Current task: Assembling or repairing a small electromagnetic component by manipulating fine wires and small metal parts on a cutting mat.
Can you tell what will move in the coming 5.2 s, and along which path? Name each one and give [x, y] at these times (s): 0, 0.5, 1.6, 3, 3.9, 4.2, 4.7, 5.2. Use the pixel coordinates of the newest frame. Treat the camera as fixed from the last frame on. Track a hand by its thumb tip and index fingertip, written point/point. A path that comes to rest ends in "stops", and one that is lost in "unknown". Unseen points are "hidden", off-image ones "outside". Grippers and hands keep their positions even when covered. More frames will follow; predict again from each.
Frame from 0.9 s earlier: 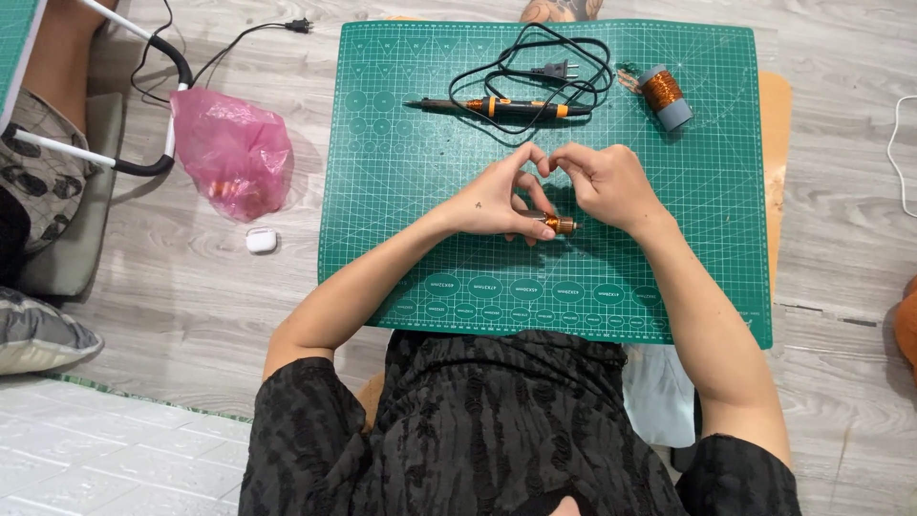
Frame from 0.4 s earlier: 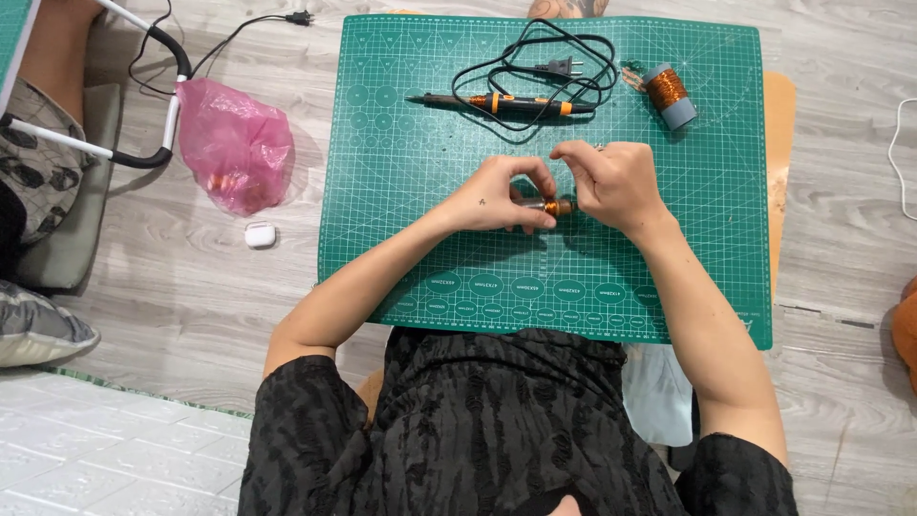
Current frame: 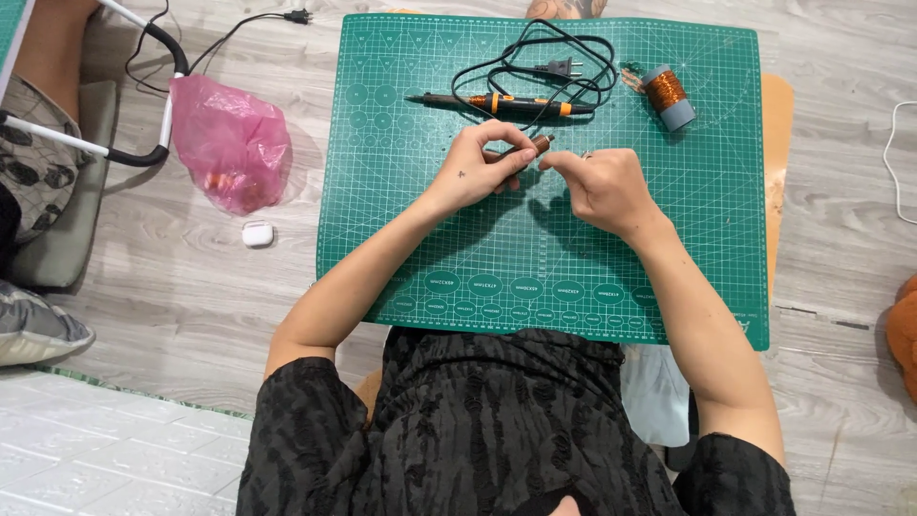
dark cylindrical component with copper winding: [524, 151] [529, 143] [542, 199] [530, 187] [526, 183] stops
left hand: [531, 153]/[533, 152] [532, 145]/[537, 141] [538, 214]/[548, 179] [538, 204]/[535, 177] [539, 200]/[539, 173] stops
right hand: [566, 155]/[544, 160] [561, 162]/[540, 173] [557, 175]/[555, 176] stops

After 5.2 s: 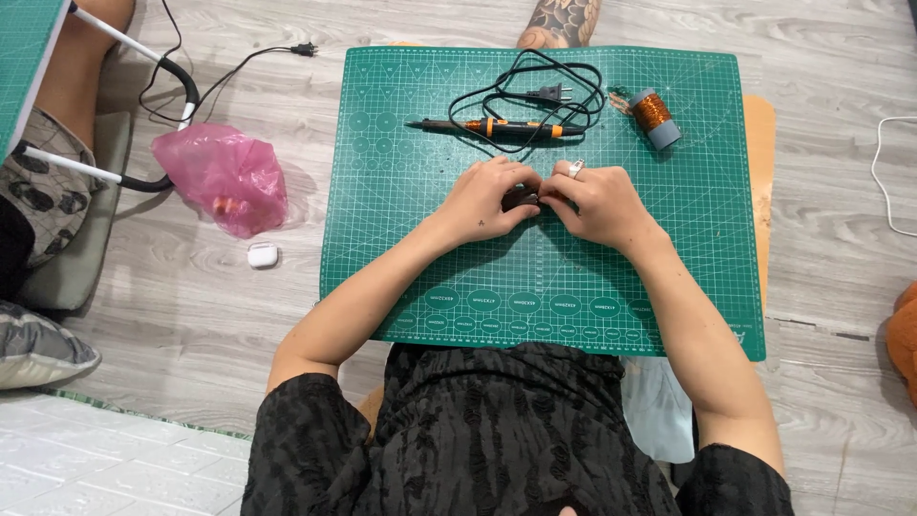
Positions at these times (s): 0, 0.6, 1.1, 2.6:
dark cylindrical component with copper winding: [520, 195] [522, 189] [519, 161] [512, 167]
left hand: [534, 211]/[535, 191] [533, 200]/[533, 178] [527, 171]/[520, 153] [540, 182]/[533, 156]
right hand: [546, 191]/[551, 192] [543, 187]/[546, 185] [542, 183]/[538, 170] [548, 182]/[541, 169]

